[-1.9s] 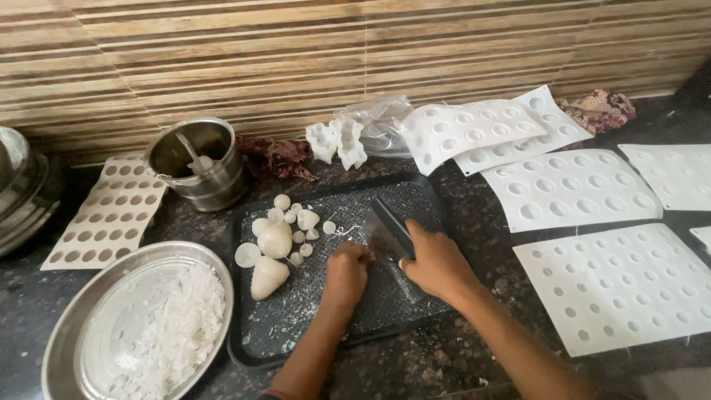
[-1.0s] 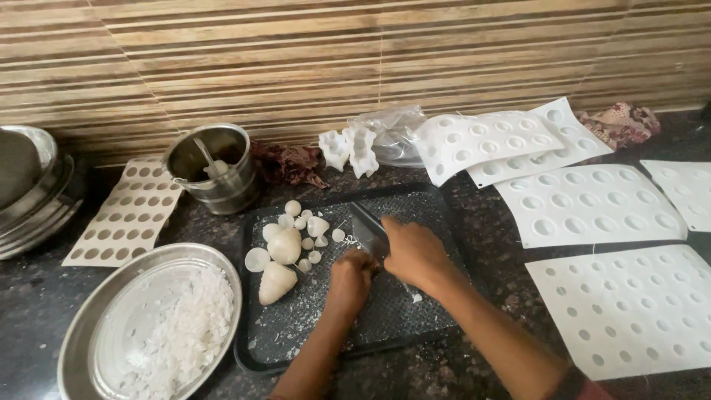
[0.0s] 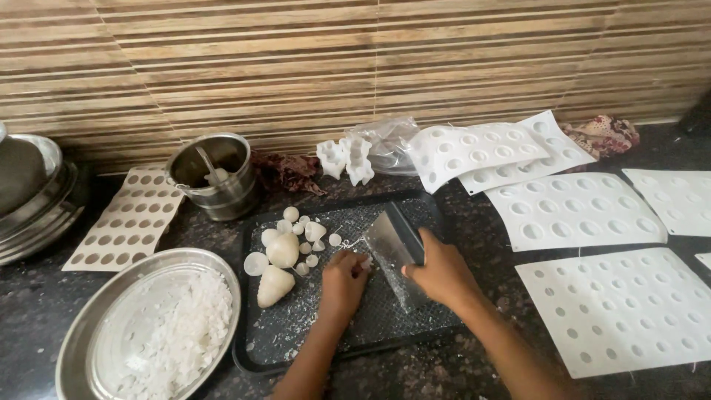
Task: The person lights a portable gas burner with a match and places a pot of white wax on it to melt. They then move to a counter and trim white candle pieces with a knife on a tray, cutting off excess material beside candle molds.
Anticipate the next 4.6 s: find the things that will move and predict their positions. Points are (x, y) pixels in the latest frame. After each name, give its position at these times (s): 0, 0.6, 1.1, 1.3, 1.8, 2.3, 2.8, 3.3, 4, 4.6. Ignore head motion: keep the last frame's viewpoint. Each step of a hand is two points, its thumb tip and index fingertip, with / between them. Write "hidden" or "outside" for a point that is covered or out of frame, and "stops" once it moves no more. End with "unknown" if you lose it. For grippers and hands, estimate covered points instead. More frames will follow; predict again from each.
steel bench scraper with dark handle: (397, 251) (385, 248) (379, 240) (375, 233) (362, 228) (366, 225) (391, 240) (374, 238) (368, 228) (360, 217)
left hand: (367, 270)/(365, 258) (362, 264)/(365, 259) (360, 263)/(364, 261) (362, 262)/(365, 260) (359, 262)/(363, 260) (361, 261)/(362, 259) (356, 262)/(358, 252) (353, 257)/(356, 252) (357, 252)/(356, 250) (354, 248)/(354, 246)
right hand: (404, 270)/(420, 235) (395, 271)/(408, 234) (394, 259)/(399, 226) (392, 250)/(393, 220) (382, 242)/(378, 213) (381, 243)/(383, 214) (396, 255)/(410, 227) (382, 265)/(399, 230) (382, 245)/(388, 220) (375, 235)/(379, 212)

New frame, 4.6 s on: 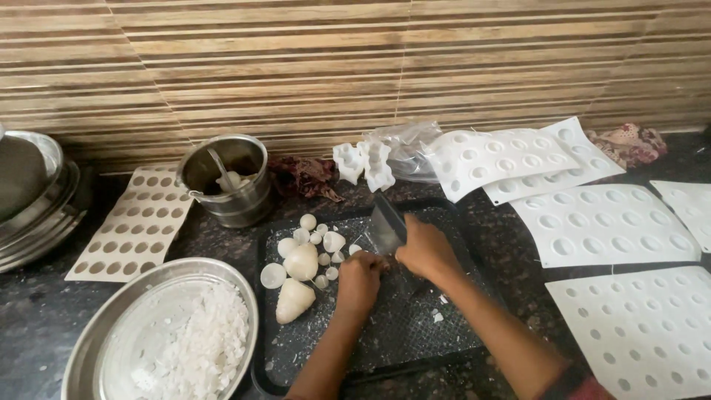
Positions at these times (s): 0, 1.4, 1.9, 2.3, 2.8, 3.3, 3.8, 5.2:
steel bench scraper with dark handle: (389, 231) (398, 244) (396, 234) (388, 231) (443, 253) (395, 252) (384, 244) (441, 243)
small white candle piece: hidden hidden hidden hidden (384, 263) (381, 267) (377, 270) (401, 272)
left hand: (381, 264)/(381, 262) (383, 269)/(383, 262) (384, 269)/(385, 261) (384, 268)/(385, 262) (382, 269)/(382, 260) (377, 272)/(375, 263) (375, 271)/(374, 265) (401, 274)/(401, 263)
right hand: (405, 252)/(409, 227) (413, 272)/(423, 242) (412, 255)/(417, 228) (405, 251)/(410, 225) (445, 269)/(459, 238) (409, 279)/(424, 241) (401, 272)/(409, 236) (448, 268)/(462, 240)

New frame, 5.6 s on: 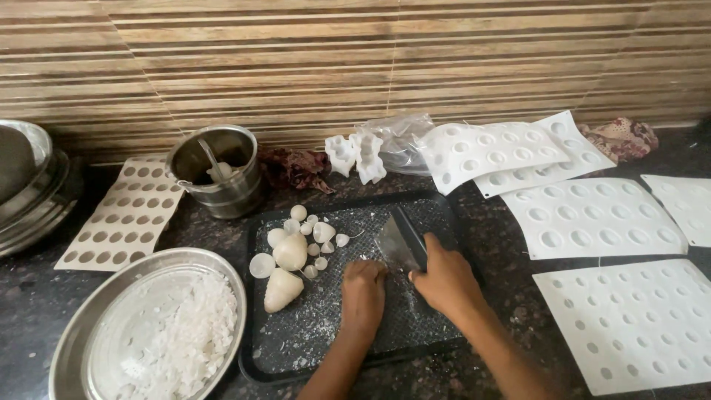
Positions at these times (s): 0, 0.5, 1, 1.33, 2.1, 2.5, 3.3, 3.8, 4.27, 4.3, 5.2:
steel bench scraper with dark handle: (401, 244) (393, 240) (380, 231) (449, 231) (487, 259) (498, 262) (408, 254) (409, 247) (407, 246) (405, 246) (382, 234)
small white candle piece: hidden hidden hidden hidden hidden hidden hidden (361, 255) (381, 269) (382, 269) hidden
left hand: (381, 273)/(384, 269) (374, 277)/(382, 270) (375, 276)/(383, 269) (386, 272)/(383, 257) (421, 294)/(402, 271) (446, 301)/(431, 282) (311, 240)/(307, 238) (356, 259)/(354, 250) (383, 268)/(383, 265) stops
right hand: (413, 274)/(429, 238) (410, 269)/(417, 235) (396, 261)/(404, 232) (453, 247)/(465, 217) (495, 276)/(505, 248) (502, 279)/(515, 244) (415, 268)/(432, 243) (407, 265)/(430, 238) (410, 278)/(435, 256) (410, 278)/(436, 254) (401, 265)/(407, 233)

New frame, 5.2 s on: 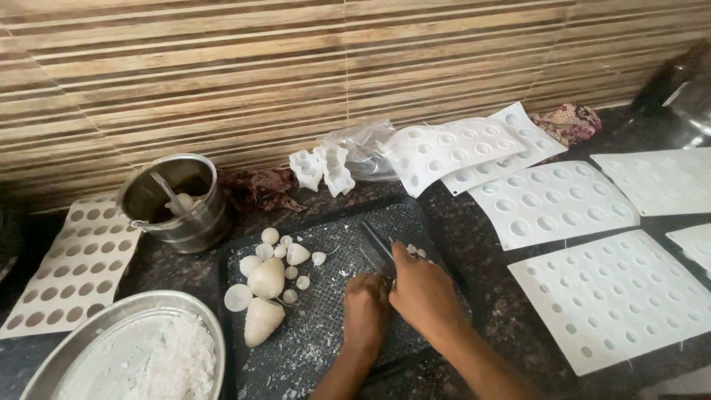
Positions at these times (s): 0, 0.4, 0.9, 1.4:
steel bench scraper with dark handle: (378, 251) (374, 239) (383, 238) (421, 262)
right hand: (401, 281)/(402, 247) (396, 265)/(395, 228) (400, 260)/(408, 226) (425, 274)/(429, 251)

